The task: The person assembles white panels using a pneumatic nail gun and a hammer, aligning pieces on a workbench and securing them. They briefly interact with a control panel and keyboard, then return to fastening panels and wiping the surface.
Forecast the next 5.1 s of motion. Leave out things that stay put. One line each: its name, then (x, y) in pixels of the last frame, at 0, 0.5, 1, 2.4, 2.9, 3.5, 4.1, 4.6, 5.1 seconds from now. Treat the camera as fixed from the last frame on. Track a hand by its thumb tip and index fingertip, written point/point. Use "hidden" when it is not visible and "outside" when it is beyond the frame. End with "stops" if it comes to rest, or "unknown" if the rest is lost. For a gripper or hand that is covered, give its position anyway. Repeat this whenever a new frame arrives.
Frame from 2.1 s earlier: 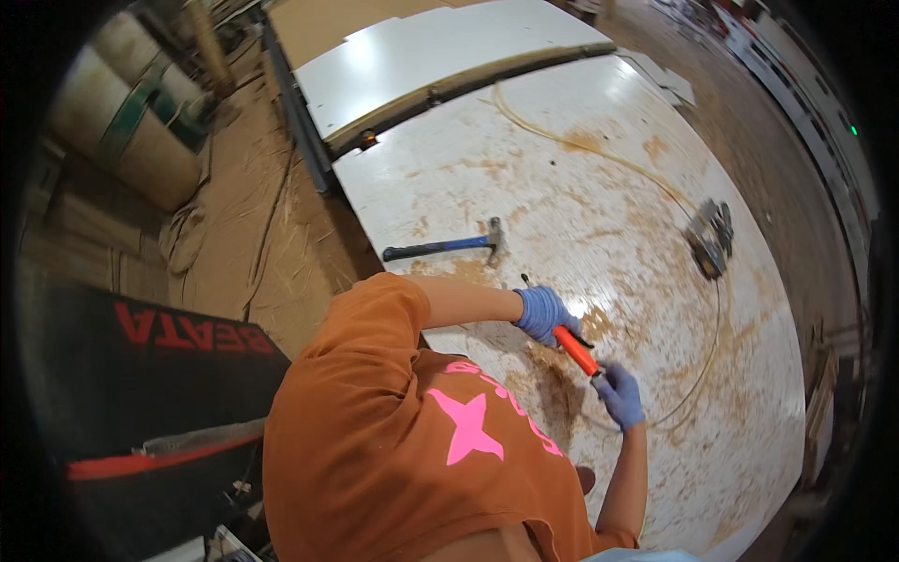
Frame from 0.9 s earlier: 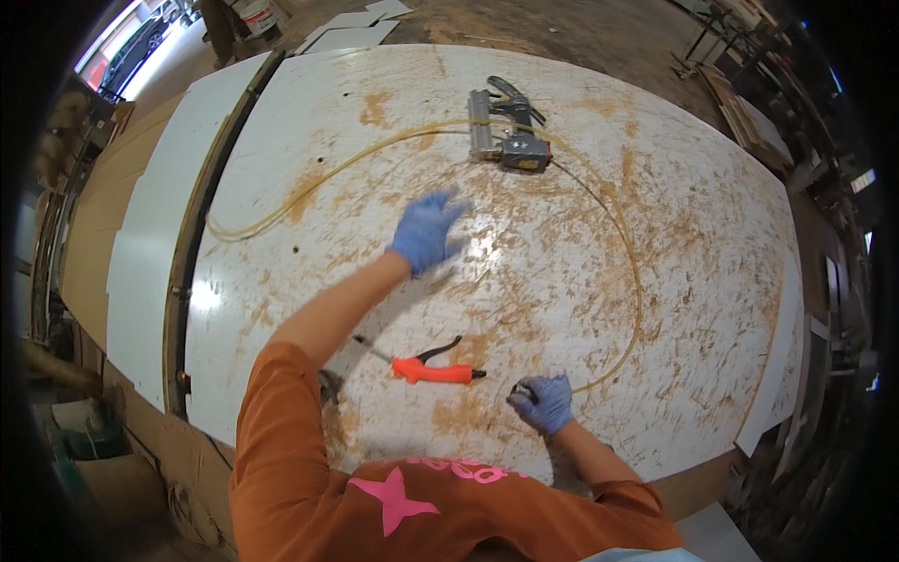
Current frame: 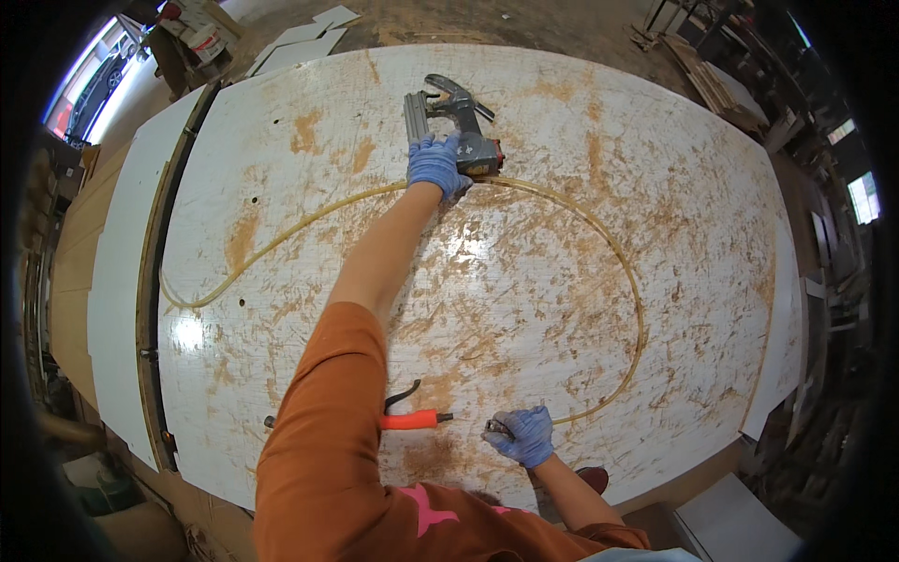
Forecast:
gray pneumatic nail gun: (452, 133) (449, 152) (451, 153) (362, 407) (361, 420) (341, 476) (321, 499) (256, 482) (225, 494)
yellowish air hose: (515, 184) (524, 212) (541, 217) (445, 255) (273, 310) (199, 492) (209, 514) (242, 292) (274, 286)
left hand: (469, 181)/(457, 136) (432, 176)/(415, 145) (483, 197)/(465, 159) (358, 420)/(370, 413) (370, 410)/(377, 416) (347, 466)/(366, 469) (334, 492)/(345, 488) (261, 476)/(261, 469) (217, 483)/(226, 479)
right hand: (486, 435)/(499, 418) (481, 422)/(496, 416) (481, 421)/(497, 412) (431, 458)/(436, 438) (419, 480)/(427, 465) (410, 561)/(408, 557) outside/(398, 555) (388, 406)/(395, 397) (407, 461)/(398, 445)

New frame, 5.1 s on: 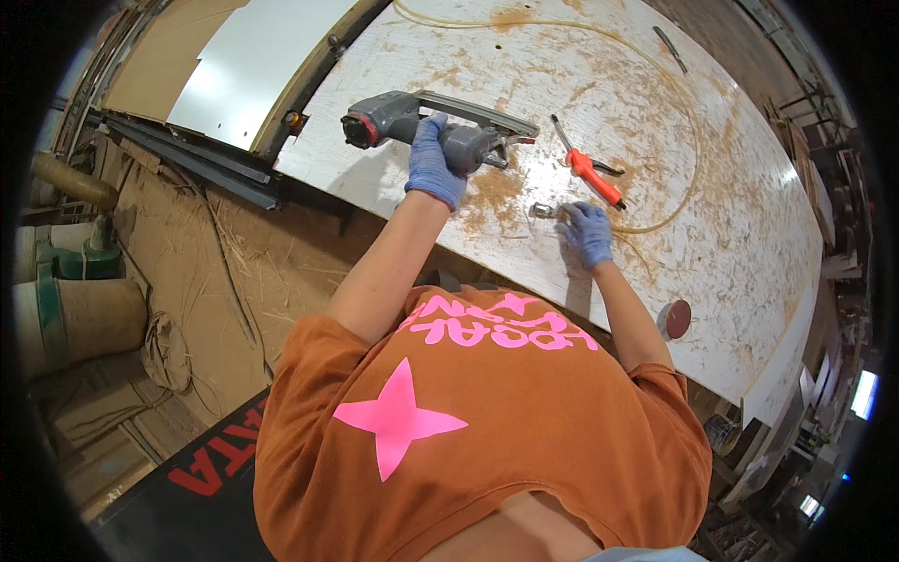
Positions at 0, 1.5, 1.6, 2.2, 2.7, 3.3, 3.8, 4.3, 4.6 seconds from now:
gray pneumatic nail gun: (433, 129) (492, 175) (491, 175) (460, 143) (357, 113) (249, 81) (226, 90) (226, 87) (241, 47)
yellowish air hose: (618, 39) (670, 69) (670, 68) (561, 23) (421, 10) (297, 20) (272, 21) outside outside
narrow white panel with corner holes: (285, 49) (285, 49) (285, 49) (285, 49) (285, 49) (295, 47) (297, 39) (312, 38) (319, 19)
left hand: (439, 113)/(446, 119) (480, 153)/(487, 167) (485, 154)/(492, 169) (527, 157)/(500, 137) (282, 155)/(263, 152) (275, 135)/(256, 150) (276, 142)/(258, 155) (272, 146)/(256, 157) (256, 148)/(241, 161)
right hand: (562, 227)/(566, 206) (543, 249)/(558, 225) (543, 253)/(559, 231) (495, 174)/(498, 110) (400, 98)/(398, 92) (280, 73)/(290, 62) (253, 100)/(262, 86) (249, 107)/(265, 86) (263, 68)/(274, 62)

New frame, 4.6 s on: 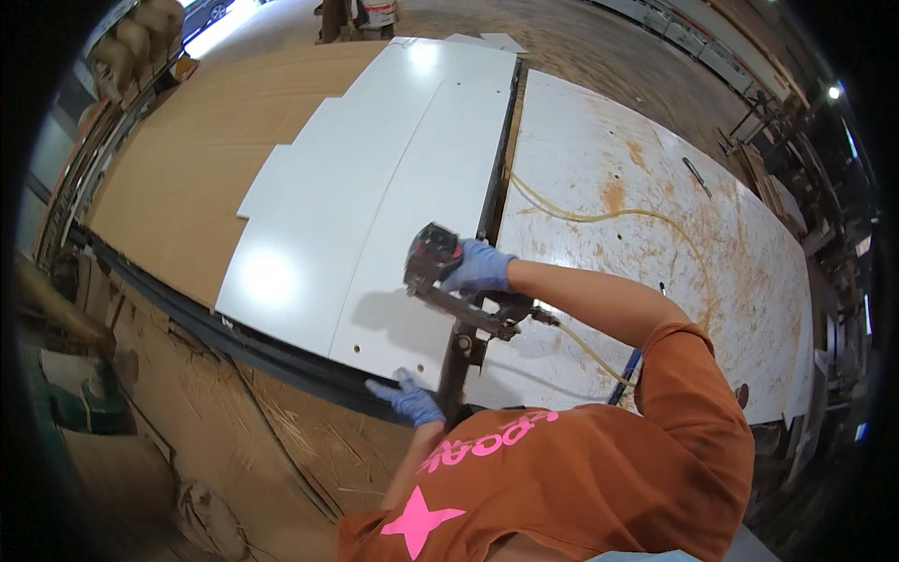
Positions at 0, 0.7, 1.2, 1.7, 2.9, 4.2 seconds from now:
gray pneumatic nail gun: (461, 281) (515, 106) (507, 96) (510, 102) (614, 254) (614, 254)
yellowish air hose: (655, 214) (590, 225) (589, 235) (601, 221) (641, 167) (641, 167)
narrow white panel with corner holes: (440, 197) (439, 193) (439, 193) (439, 193) (425, 223) (435, 192)
left hand: (399, 370)/(368, 380) (365, 378)/(346, 381) (365, 376)/(344, 384) (364, 381)/(344, 385) (342, 334)/(330, 333) (402, 188)/(386, 173)
right hand: (443, 291)/(442, 277) (496, 94)/(498, 92) (492, 83)/(497, 84) (493, 92)/(498, 86) (449, 331)/(457, 321) (467, 136)/(481, 129)

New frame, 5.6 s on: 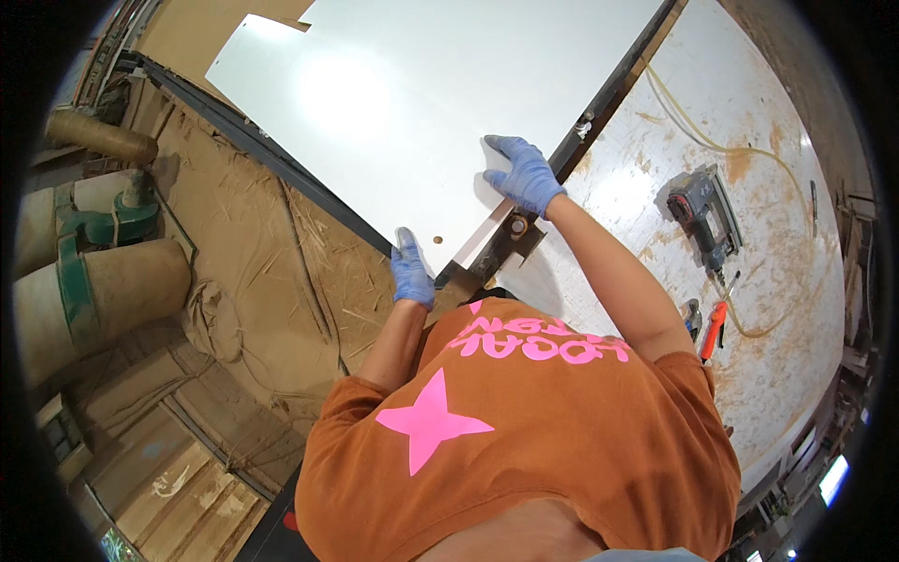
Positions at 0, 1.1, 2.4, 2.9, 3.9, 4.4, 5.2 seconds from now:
gray pneumatic nail gun: (704, 219) (704, 219) (704, 219) (704, 219) (702, 207) (635, 236) (488, 205)
yellowish air hose: (770, 156) (770, 156) (770, 156) (770, 156) (770, 156) (741, 185) (701, 182)
narrow white panel with corner holes: (541, 63) (367, 146) (702, 306) (759, 412) (769, 405) stops
left hand: (402, 228)/(409, 227) (347, 225)/(369, 223) (658, 326)/(656, 308) (732, 390)/(733, 377) (421, 247)/(399, 232) (309, 125)/(283, 121) (316, 122)/(289, 121)
right hand: (486, 168)/(492, 138) (487, 126)/(498, 128) (691, 431)/(694, 405) (671, 461)/(677, 448) (690, 208)/(705, 181) (650, 238)/(651, 216) (507, 214)/(504, 198)

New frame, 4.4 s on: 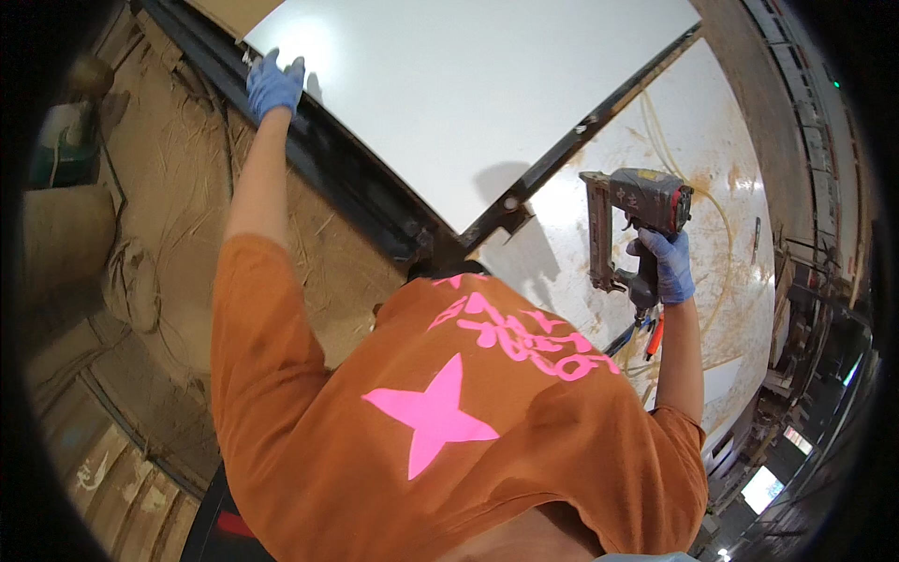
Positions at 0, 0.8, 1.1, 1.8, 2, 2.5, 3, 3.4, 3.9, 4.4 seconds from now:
gray pneumatic nail gun: (635, 228) (510, 173) (511, 171) (540, 178) (604, 206) (598, 253) stops
yellowish air hose: (715, 205) (705, 211) (705, 211) (708, 212) (710, 222) (722, 225) stops
narrow white panel with corner holes: (719, 386) (719, 386) (719, 386) (719, 386) (719, 386) (719, 386) (686, 393) (694, 391) (704, 414) (702, 393)
left hand: (307, 59)/(278, 49) (314, 58)/(284, 52) (315, 59)/(284, 52) (314, 60)/(284, 52) (333, 65)/(302, 48) (554, 201)/(563, 173) (604, 325)/(605, 307) (647, 362)/(651, 343) (651, 383)/(657, 362) (670, 348)/(662, 340)
right hand: (642, 232)/(642, 215) (520, 186)/(516, 172) (510, 182)/(511, 169) (535, 192)/(537, 175) (595, 221)/(609, 204) (650, 337)/(663, 341) (615, 413)/(612, 417) (620, 405)/(616, 408) (627, 407)/(620, 407) (655, 392)/(649, 371)

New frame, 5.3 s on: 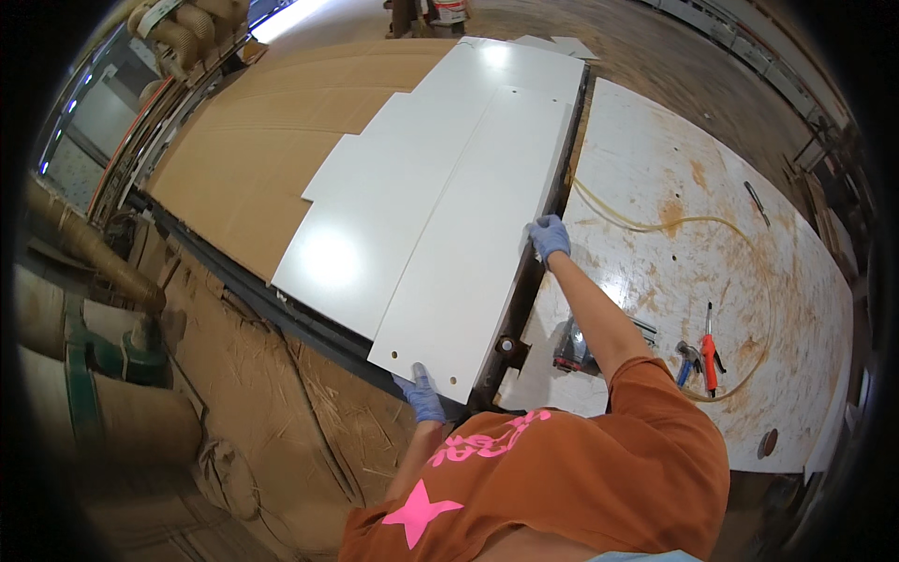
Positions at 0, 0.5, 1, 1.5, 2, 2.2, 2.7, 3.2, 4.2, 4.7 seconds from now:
gray pneumatic nail gun: (590, 346) (590, 346) (590, 346) (590, 346) (590, 346) (590, 346) (603, 344) (601, 345) (359, 258) (351, 256)
yellowish air hose: (714, 219) (714, 219) (714, 219) (714, 219) (714, 219) (714, 219) (714, 219) (709, 221) (574, 266) (572, 269)
narrow white panel with corner holes: (478, 225) (477, 204) (476, 210) (479, 241) (478, 235) (490, 213) (498, 203) (478, 220) (457, 238) (457, 238)
left hand: (417, 363)/(396, 358) (423, 351)/(386, 353) (399, 306)/(354, 294) (423, 295)/(401, 282) (413, 302)/(397, 289) (412, 303)/(395, 287) (500, 311)/(487, 269) (499, 293)/(483, 261) (387, 321)/(360, 310) (390, 321)/(363, 311)
right hand: (526, 223)/(536, 223) (472, 252)/(480, 220) (499, 261)/(517, 235) (511, 286)/(529, 264) (497, 318)/(517, 294) (530, 319)/(547, 292) (586, 376)/(595, 335) (594, 372)/(600, 332) (345, 263)/(351, 262) (336, 263)/(346, 261)

